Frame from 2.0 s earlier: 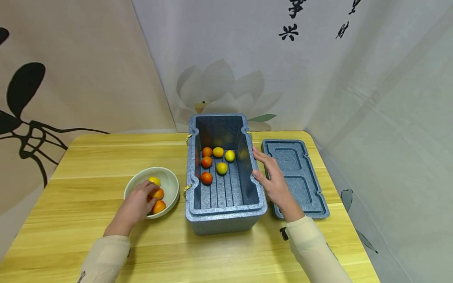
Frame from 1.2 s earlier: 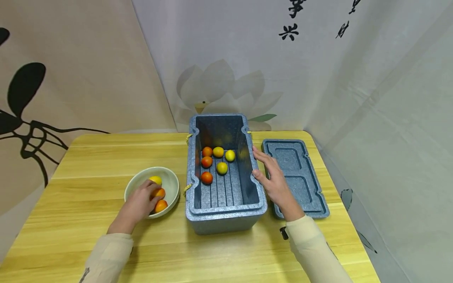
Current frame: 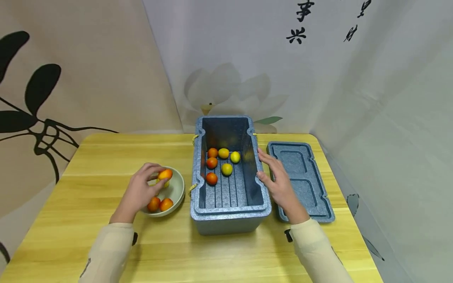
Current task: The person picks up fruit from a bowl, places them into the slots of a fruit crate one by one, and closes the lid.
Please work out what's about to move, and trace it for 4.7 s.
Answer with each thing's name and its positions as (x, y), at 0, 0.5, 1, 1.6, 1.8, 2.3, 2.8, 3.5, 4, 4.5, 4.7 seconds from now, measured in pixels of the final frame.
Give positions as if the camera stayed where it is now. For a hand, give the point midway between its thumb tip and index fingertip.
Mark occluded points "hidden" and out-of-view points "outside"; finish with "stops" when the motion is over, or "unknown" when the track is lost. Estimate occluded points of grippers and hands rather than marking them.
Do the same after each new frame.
orange-red fruit: (166, 175) (173, 151) (176, 138) (193, 125) (201, 124) (217, 124) (226, 128) (230, 130) (229, 163) stops
left hand: (163, 176) (171, 153) (174, 140) (192, 128) (200, 126) (215, 126) (222, 131) (224, 133) (224, 132) (220, 130) (215, 128)

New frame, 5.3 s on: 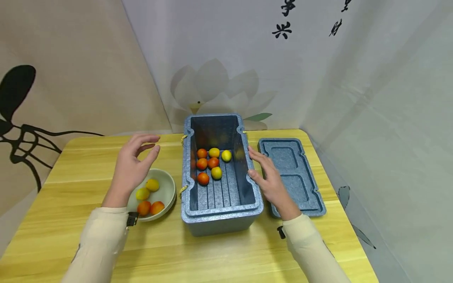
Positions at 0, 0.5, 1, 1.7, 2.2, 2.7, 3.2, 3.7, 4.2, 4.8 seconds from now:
yellow lemon: (142, 194) (142, 194) (142, 194) (144, 194) (145, 193) (145, 192) (144, 190) (144, 185) (151, 180) (149, 172)
left hand: (155, 144) (144, 166) (141, 181) (143, 190) (144, 190) (142, 189) (143, 187) (144, 183) (150, 181) (149, 172)

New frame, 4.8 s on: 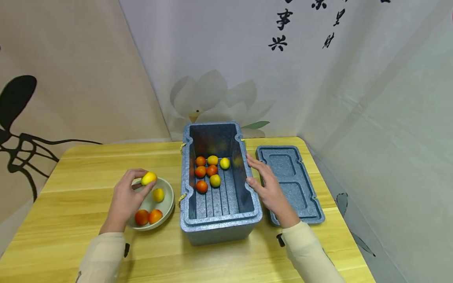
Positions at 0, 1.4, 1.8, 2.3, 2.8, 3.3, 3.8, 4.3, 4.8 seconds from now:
yellow lemon: (149, 179) (177, 134) (190, 129) (203, 128) (213, 133) (220, 137) (222, 140) (222, 142) (227, 164)
left hand: (148, 180) (174, 135) (187, 131) (201, 129) (211, 134) (218, 138) stops

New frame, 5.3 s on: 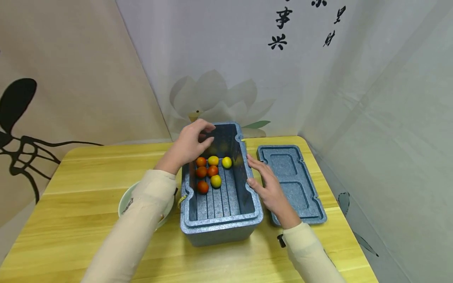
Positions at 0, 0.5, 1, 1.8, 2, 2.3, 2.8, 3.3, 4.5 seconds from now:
yellow lemon: (231, 190) (236, 215) hidden hidden hidden hidden hidden hidden hidden
left hand: (210, 135) (192, 131) (164, 142) (148, 178) (148, 183) (147, 188) (153, 194) (155, 194) (157, 196)

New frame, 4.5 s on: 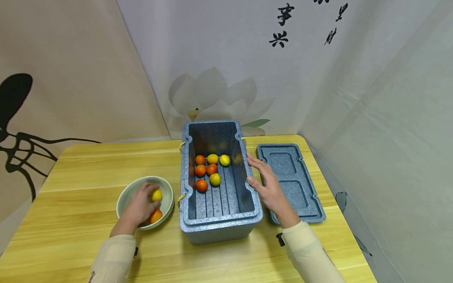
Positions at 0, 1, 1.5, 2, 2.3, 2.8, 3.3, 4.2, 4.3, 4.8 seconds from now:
yellow lemon: (156, 195) (153, 186) (150, 172) (155, 151) (162, 141) (175, 131) (190, 124) (213, 127) (214, 128) (221, 135)
left hand: (156, 194) (152, 186) (148, 174) (153, 153) (161, 143) (175, 133) (189, 126) (213, 129) (215, 130) (221, 135)

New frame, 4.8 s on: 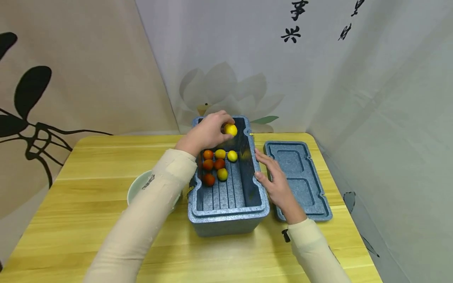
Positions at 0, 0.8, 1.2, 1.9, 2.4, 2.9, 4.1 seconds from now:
yellow lemon: (231, 130) (241, 199) stops
left hand: (230, 131) (228, 127) (228, 129) (212, 125) (181, 124) (159, 143) (155, 184)

